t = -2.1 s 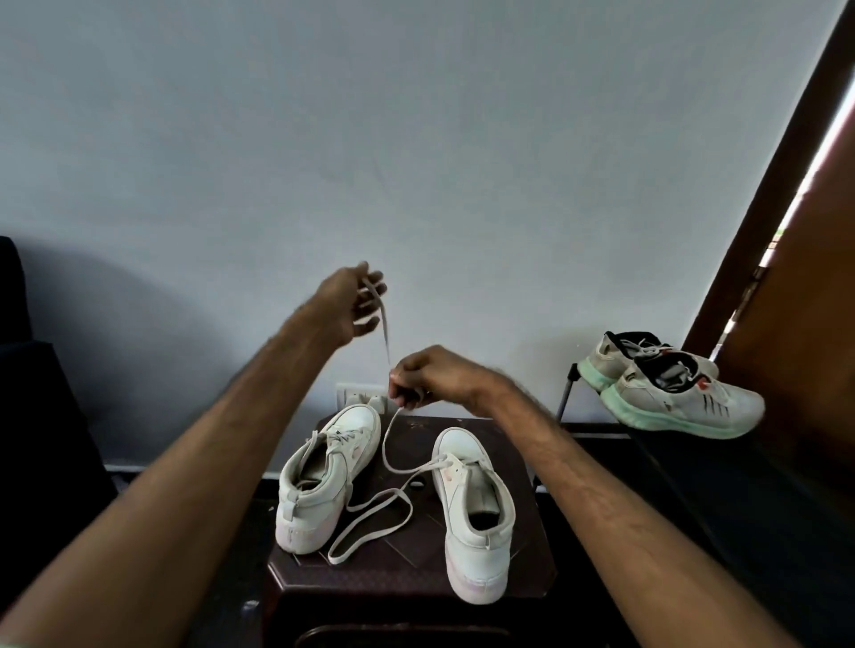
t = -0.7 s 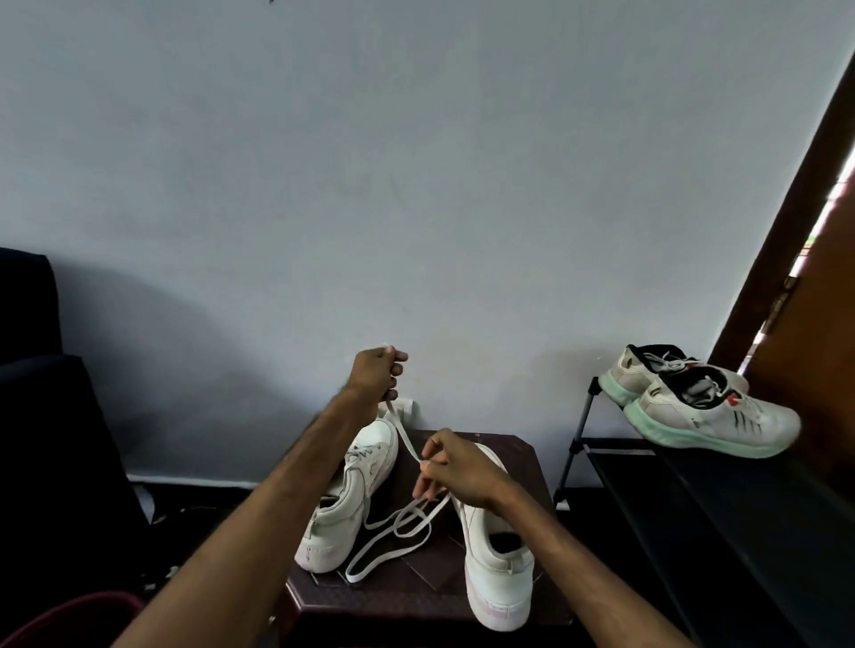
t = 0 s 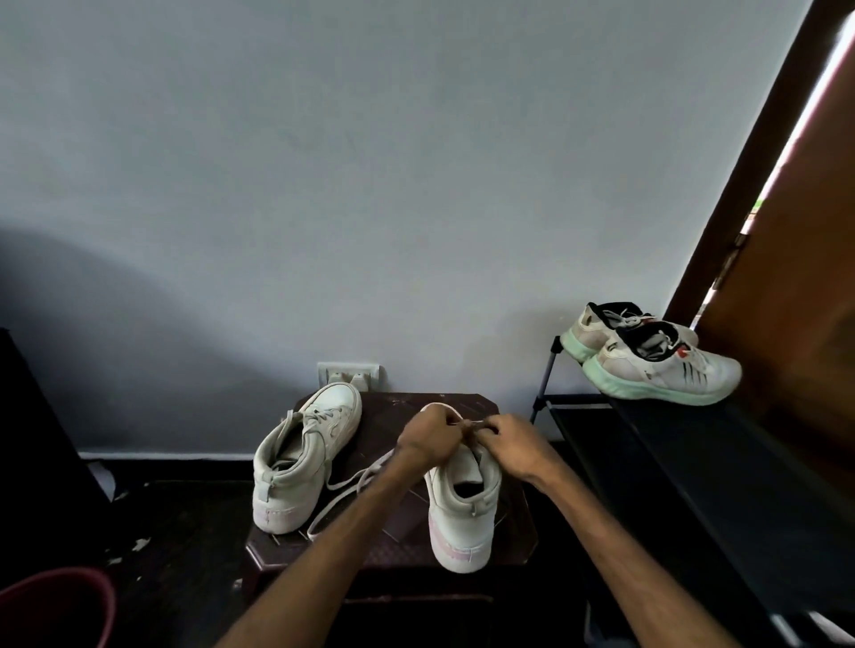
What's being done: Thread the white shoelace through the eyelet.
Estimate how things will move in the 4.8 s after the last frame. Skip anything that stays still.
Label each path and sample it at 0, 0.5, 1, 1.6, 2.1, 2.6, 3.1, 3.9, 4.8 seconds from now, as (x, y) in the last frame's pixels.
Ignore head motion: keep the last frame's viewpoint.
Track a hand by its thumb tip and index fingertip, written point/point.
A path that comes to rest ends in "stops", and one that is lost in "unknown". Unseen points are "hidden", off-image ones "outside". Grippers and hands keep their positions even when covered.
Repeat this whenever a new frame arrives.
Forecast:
white sneaker: (461, 494) (467, 493) (468, 496) (441, 498) (451, 504) (447, 502) stops
white shoelace: (371, 470) (368, 476) (370, 476) (372, 457) (480, 466) (469, 453) (472, 453) (486, 472) (468, 451)
left hand: (468, 427)/(469, 437) (466, 429)/(447, 433) (462, 426)/(457, 427) (484, 436)/(459, 443) (476, 462)/(462, 445) stops
right hand: (471, 431)/(475, 446) (484, 439)/(469, 439) (481, 438)/(470, 438) (474, 449)/(470, 453) (494, 479)/(489, 486) (470, 447)/(478, 453) (476, 450)/(484, 451) (507, 487)/(514, 479) (468, 449)/(476, 447)

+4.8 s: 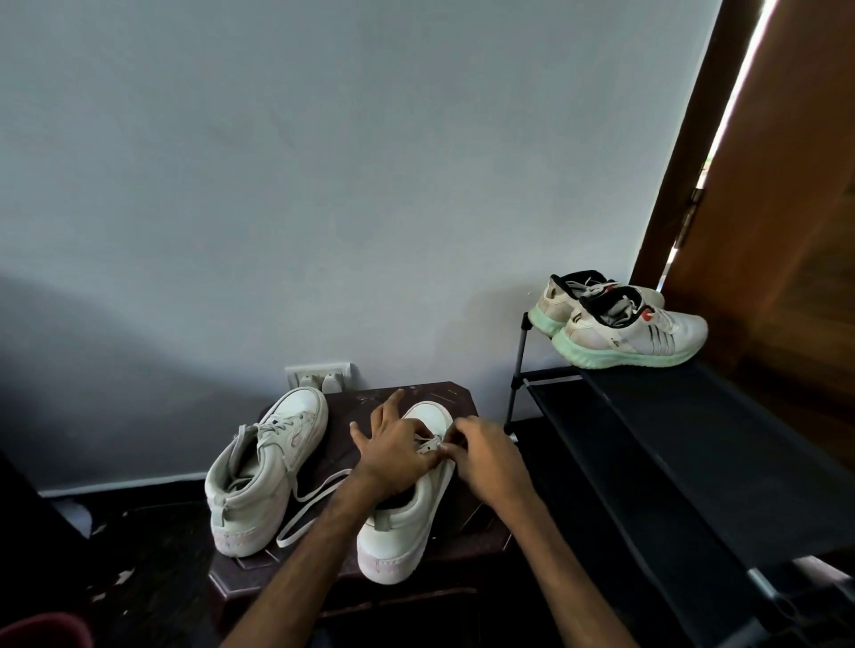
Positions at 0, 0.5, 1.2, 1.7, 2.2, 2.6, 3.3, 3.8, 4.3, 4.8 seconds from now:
white sneaker: (405, 502) (404, 504) (415, 492) (415, 492) (415, 492) (415, 492) (413, 499) (420, 489) stops
white shoelace: (436, 444) (437, 445) (416, 436) (455, 394) (453, 327) (447, 342) (471, 448) (397, 434) stops
left hand: (443, 448)/(431, 437) (444, 450)/(429, 431) (377, 439)/(378, 459) (319, 309)/(329, 330) (283, 36)/(320, 62) (263, 33)/(296, 48) (440, 441)/(395, 460) (379, 454)/(398, 451) (378, 457)/(400, 447) (385, 446)/(400, 446)
right hand: (435, 441)/(444, 438) (436, 441)/(446, 436) (452, 427)/(462, 421) (491, 250)/(479, 246) (510, 64)/(472, 1) outside (441, 350)/(433, 364) (408, 428)/(404, 437) (414, 424)/(419, 438) (397, 431)/(404, 435)

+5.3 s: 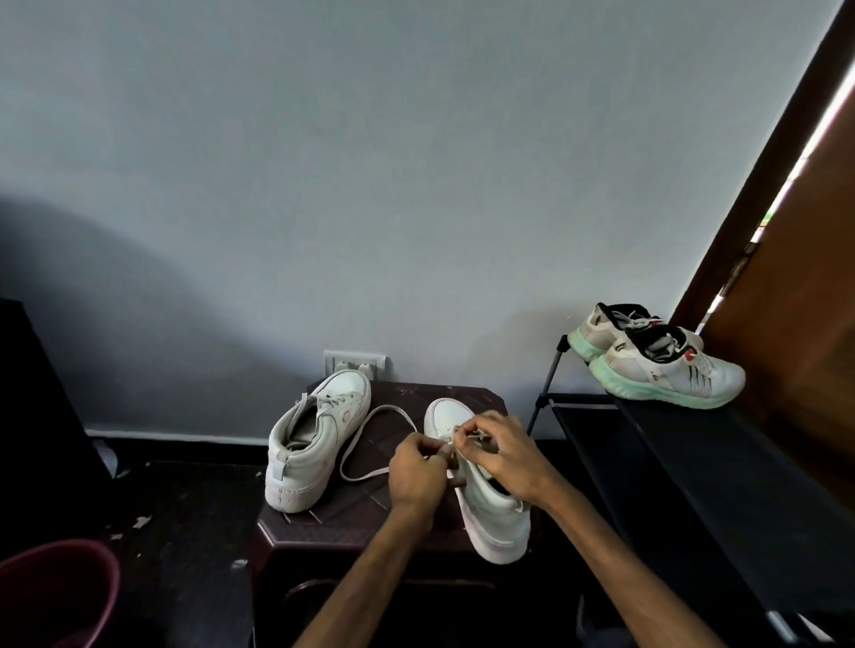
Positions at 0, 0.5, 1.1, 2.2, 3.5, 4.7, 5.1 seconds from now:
white shoelace: (448, 448) (392, 470) (416, 460) (427, 443) (402, 472) (387, 418) (408, 439)
left hand: (448, 452)/(446, 454) (455, 449)/(443, 460) (373, 432)/(369, 449) (388, 385)/(380, 407) (367, 419)/(358, 463) (398, 476)/(389, 448) (424, 346)/(435, 336)
right hand: (451, 438)/(456, 442) (461, 454)/(454, 441) (462, 458)/(453, 440) (462, 458)/(457, 435) (459, 453)/(464, 433) (434, 316)/(432, 306) (445, 323)/(446, 306)

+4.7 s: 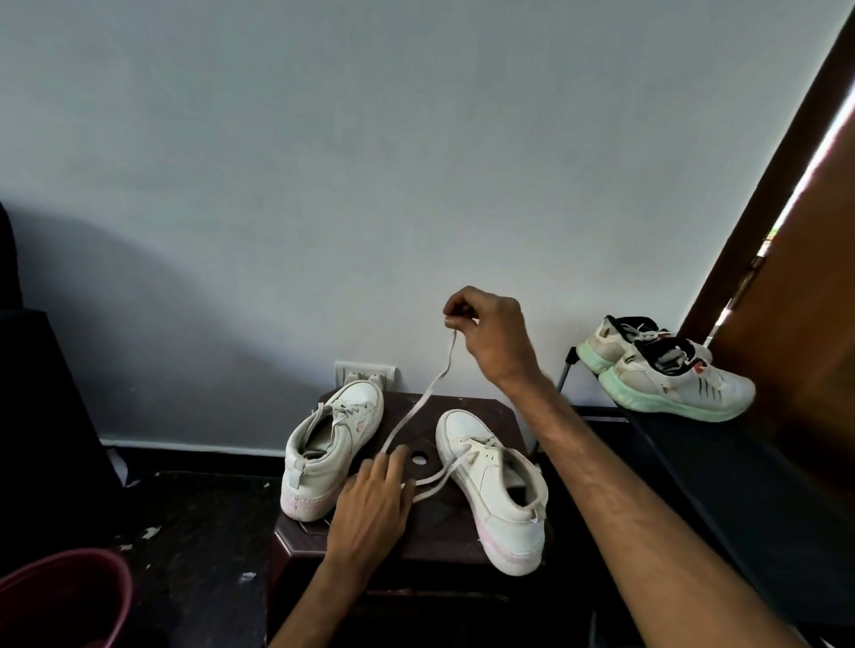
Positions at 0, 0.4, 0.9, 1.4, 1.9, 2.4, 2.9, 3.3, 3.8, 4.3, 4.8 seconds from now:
white sneaker: (492, 490) (492, 490) (501, 499) (507, 498) (502, 501) (498, 501) (498, 503) (492, 502) (471, 492) (476, 497) (476, 498)
white shoelace: (403, 425) (426, 445) (441, 489) (396, 478) (394, 478) (393, 477) (395, 478) (391, 478) (387, 471) (514, 469) (498, 451)
left hand: (413, 483)/(404, 455) (442, 354)/(451, 344) (484, 406)/(490, 418) (492, 440)/(487, 441) (494, 440)/(484, 433) (495, 442)/(481, 441) (494, 439)/(481, 434) (486, 439)/(479, 436) (487, 437)/(489, 436) (502, 455)/(489, 441) (505, 458)/(488, 437)
right hand: (450, 324)/(448, 315) (462, 331)/(463, 315) (507, 473)/(505, 451) (521, 445)/(513, 437) (513, 445)/(508, 440) (507, 454)/(497, 445) (507, 451)/(497, 445) (505, 451)/(496, 443) (494, 445)/(499, 451) (549, 494)/(541, 499) (509, 457)/(514, 464)

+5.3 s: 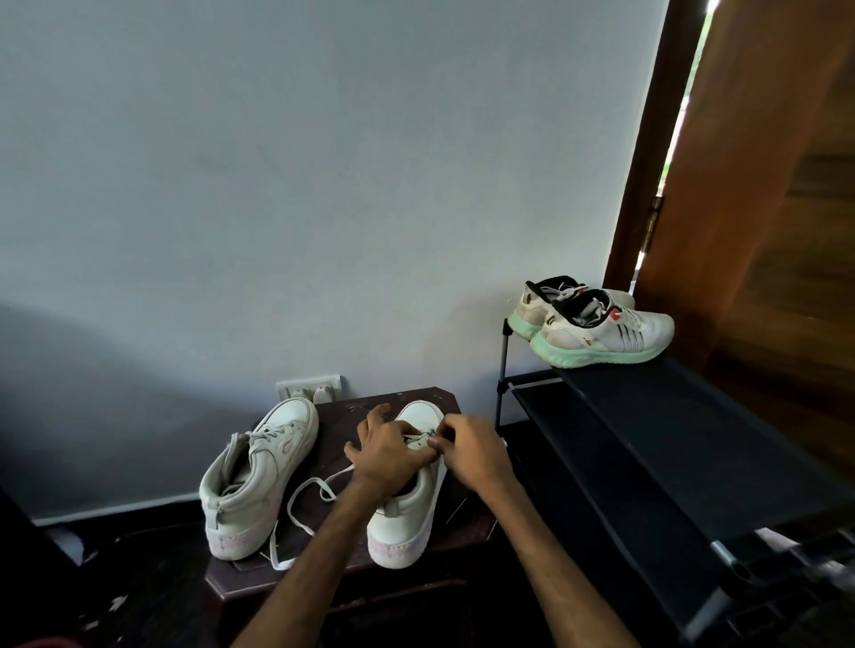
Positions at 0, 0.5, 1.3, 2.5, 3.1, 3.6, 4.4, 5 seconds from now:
white shoelace: (425, 438) (423, 439) (453, 464) (403, 430) (425, 340) (401, 276) (449, 346) (439, 434)
left hand: (439, 443)/(417, 429) (440, 443)/(418, 430) (436, 449)/(421, 431) (377, 432)/(381, 457) (322, 182)/(334, 198) (269, 33)/(307, 48) (230, 208)/(242, 213) (404, 433)/(390, 449)
right hand: (428, 437)/(438, 436) (425, 439)/(437, 440) (484, 470)/(489, 453) (421, 424)/(440, 425) (432, 174)/(419, 185) (357, 22)/(362, 33) (498, 8)/(471, 41) (412, 407)/(409, 412)

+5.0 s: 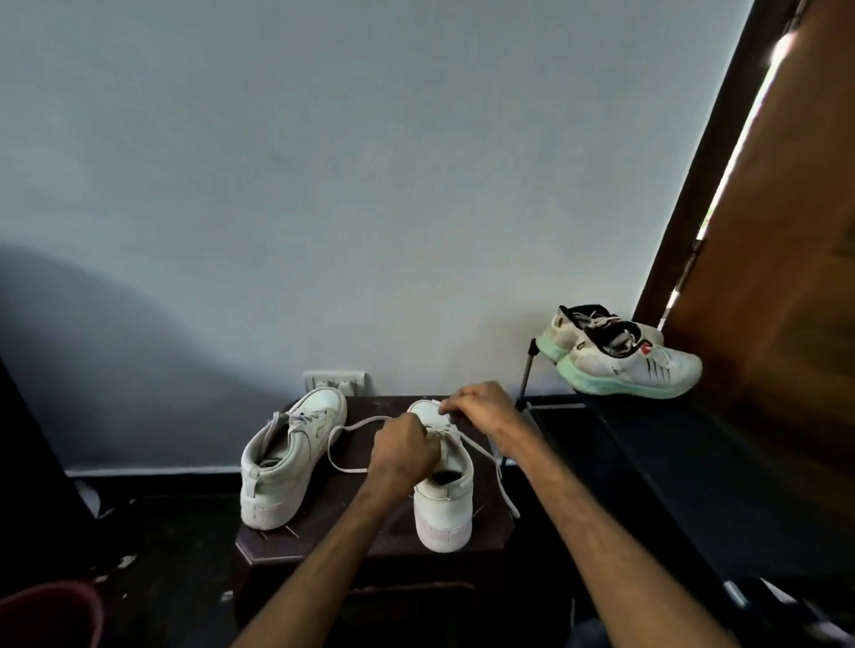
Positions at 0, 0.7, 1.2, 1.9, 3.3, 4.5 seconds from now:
white shoelace: (468, 441) (415, 435) (380, 421) (410, 454) (387, 450) (417, 463)
left hand: (435, 435)/(419, 449) (399, 449)/(416, 447) (424, 446)/(422, 451) (408, 448)/(412, 457) (344, 426)/(347, 440) (421, 470)/(407, 475)
right hand: (444, 411)/(441, 416) (423, 435)/(425, 435) (430, 434)/(432, 435) (433, 455)/(436, 443) stops

